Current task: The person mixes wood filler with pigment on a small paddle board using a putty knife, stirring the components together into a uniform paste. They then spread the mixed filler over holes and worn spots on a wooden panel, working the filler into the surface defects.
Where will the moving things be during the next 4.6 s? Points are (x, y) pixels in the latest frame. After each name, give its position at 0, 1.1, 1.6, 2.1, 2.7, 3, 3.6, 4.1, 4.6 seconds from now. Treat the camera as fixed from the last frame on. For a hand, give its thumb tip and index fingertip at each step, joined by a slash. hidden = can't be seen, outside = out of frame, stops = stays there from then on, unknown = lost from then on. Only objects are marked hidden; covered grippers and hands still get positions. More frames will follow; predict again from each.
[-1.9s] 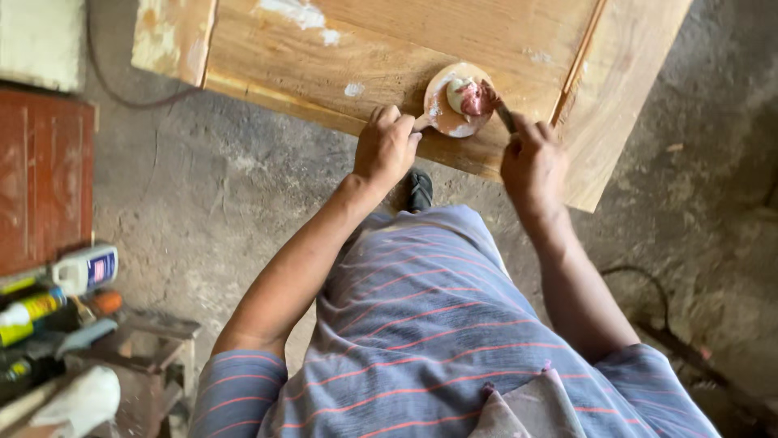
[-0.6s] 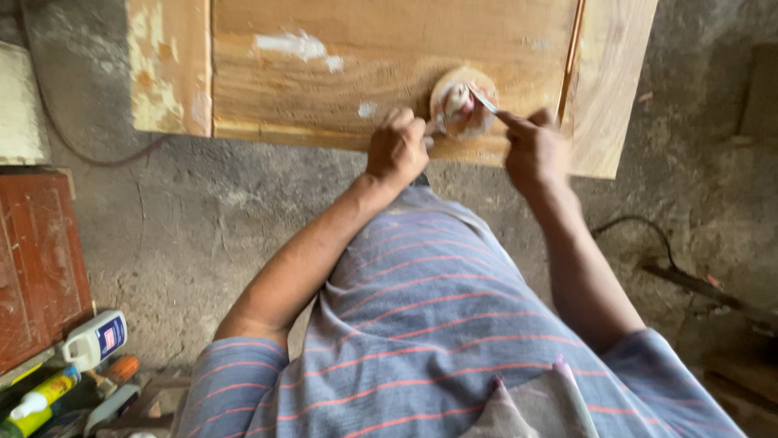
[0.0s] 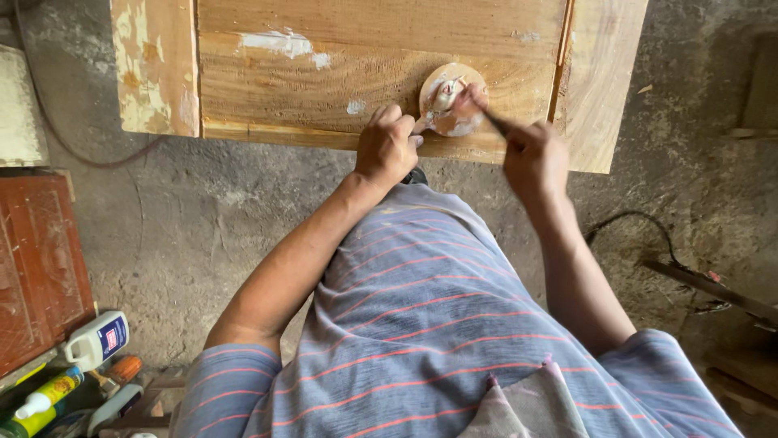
putty knife with black handle: (496, 122) (487, 97) (494, 126) (481, 157) (475, 163) (484, 160) (504, 135) (546, 121) (455, 153)
round wooden paddle with filler: (452, 101) (457, 108) (461, 119) (464, 125) (468, 125) (468, 123) (474, 117) (499, 108) (471, 114)
left hand: (419, 140)/(411, 137) (423, 146)/(416, 141) (425, 151)/(421, 149) (430, 159)/(421, 156) (432, 156)/(426, 153) (433, 156)/(425, 153) (437, 154)/(429, 151) (461, 145)/(453, 148) (332, 316)/(331, 328)
right hand: (500, 144)/(488, 129) (515, 113)/(526, 115) (514, 132)/(500, 131) (501, 165)/(490, 149) (498, 176)/(486, 160) (496, 169)/(483, 152) (522, 158)/(509, 137) (576, 144)/(550, 123) (501, 168)/(475, 162)

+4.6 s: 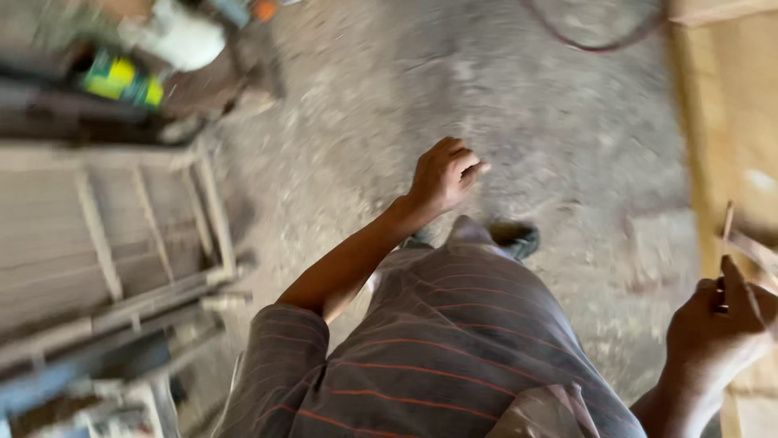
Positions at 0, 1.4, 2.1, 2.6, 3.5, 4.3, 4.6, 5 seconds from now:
putty knife with black handle: (725, 249) outside outside outside (495, 234) (746, 303) outside outside
small green and yellow pigment can: hidden hidden (143, 7) outside (484, 91) outside stops
round brown-stained can lid: hidden hidden hidden outside (480, 80) outside (733, 78) (739, 97)
left hand: (483, 168)/(469, 170) (127, 26)/(116, 24) (160, 11)/(136, 0) outside (467, 105)/(506, 68) (745, 176)/outside (712, 121)/(747, 55) (714, 142)/(752, 76)
right hand: (717, 301)/(724, 271) outside outside outside (466, 246)/(485, 245) (741, 335)/(752, 329) outside outside

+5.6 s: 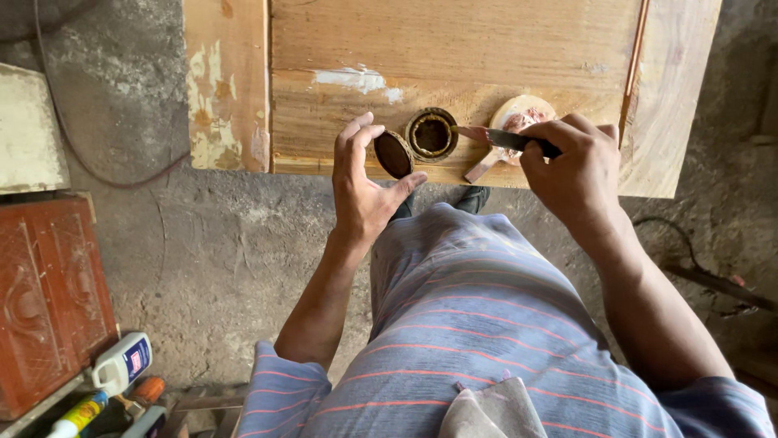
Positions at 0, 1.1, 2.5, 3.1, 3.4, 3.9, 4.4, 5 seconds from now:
putty knife with black handle: (504, 139) (491, 141) (551, 169) (546, 167) (558, 161) (567, 135) (550, 99) (186, 234)
small green and yellow pigment can: (432, 134) (432, 134) (432, 134) (432, 134) (433, 135) (435, 137) (336, 290) outside
round brown-stained can lid: (393, 155) (382, 147) (422, 147) (426, 140) (424, 140) (420, 139) (323, 305) outside
left hand: (424, 173)/(381, 128) (416, 165)/(366, 121) (439, 174)/(420, 114) (456, 150)/(417, 82) (501, 94)/(474, 27) (440, 159)/(421, 104) (352, 289)/(276, 289) (236, 424)/outside
right hand: (530, 143)/(525, 141) (538, 154)/(512, 132) (571, 194)/(561, 175) (565, 199)/(557, 180) (575, 189)/(568, 173) (599, 161)/(591, 148) (589, 111)/(569, 102) (217, 225)/(196, 227)

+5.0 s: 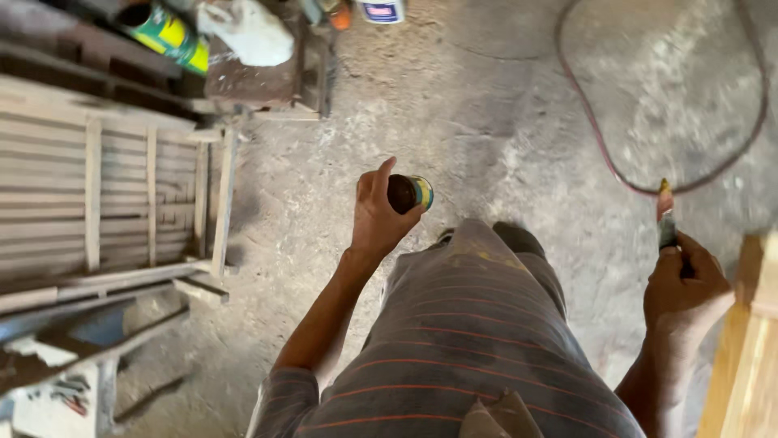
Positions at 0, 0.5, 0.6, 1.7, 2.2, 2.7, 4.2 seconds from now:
putty knife with black handle: (666, 221) (537, 14) outside outside outside outside (359, 92)
small green and yellow pigment can: (412, 193) (365, 112) (361, 77) hidden hidden hidden hidden
round brown-stained can lid: (400, 193) (358, 123) (355, 93) hidden hidden hidden hidden
white plastic bag of powder: (253, 33) (253, 33) (253, 33) (253, 33) (253, 33) (253, 33) (310, 94)
left hand: (420, 209)/(392, 159) (377, 128)/(341, 105) (370, 98)/(337, 71) unknown
right hand: (677, 260)/(675, 236) (555, 22)/(551, 13) outside outside outside (324, 3)/outside (336, 95)/(352, 81)

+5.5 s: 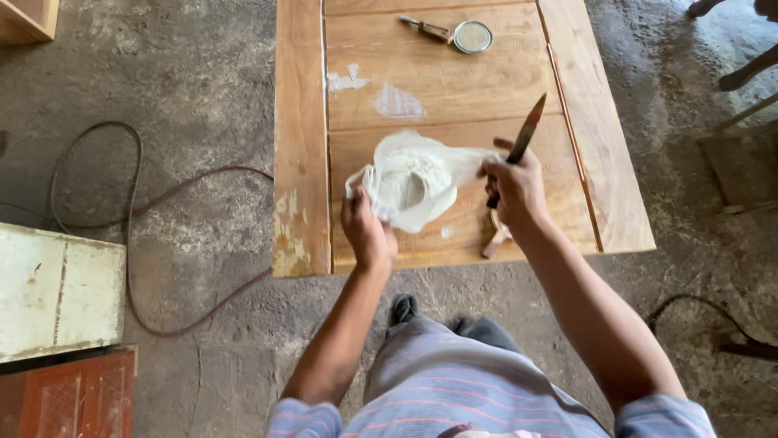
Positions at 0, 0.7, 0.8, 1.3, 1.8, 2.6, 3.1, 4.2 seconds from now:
putty knife with black handle: (521, 141) (458, 181) (442, 175) (446, 173) (458, 184) (452, 180) (533, 218) (547, 229)
left hand: (360, 190)/(364, 178) (372, 236)/(345, 221) (382, 234)/(358, 218) (412, 236)/(396, 217) (418, 272)/(410, 259) (454, 279)/(448, 273) (487, 280)/(474, 260) (441, 261)/(423, 254)
right hand: (487, 163)/(497, 141) (502, 191)/(483, 178) (474, 186)/(458, 169) (465, 177)/(469, 176) (483, 191)/(479, 187) (474, 184)/(474, 182) (553, 230)/(549, 221) (571, 245)/(558, 235)

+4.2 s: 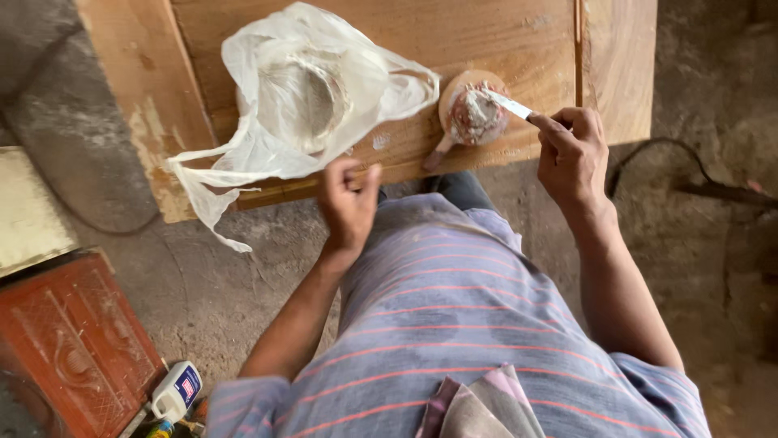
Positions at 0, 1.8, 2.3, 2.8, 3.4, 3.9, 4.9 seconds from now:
white plastic bag of powder: (310, 95) outside outside outside outside outside outside
left hand: (379, 169)/(356, 161) outside outside outside outside outside outside
right hand: (548, 133)/(533, 121) outside outside outside outside outside unknown

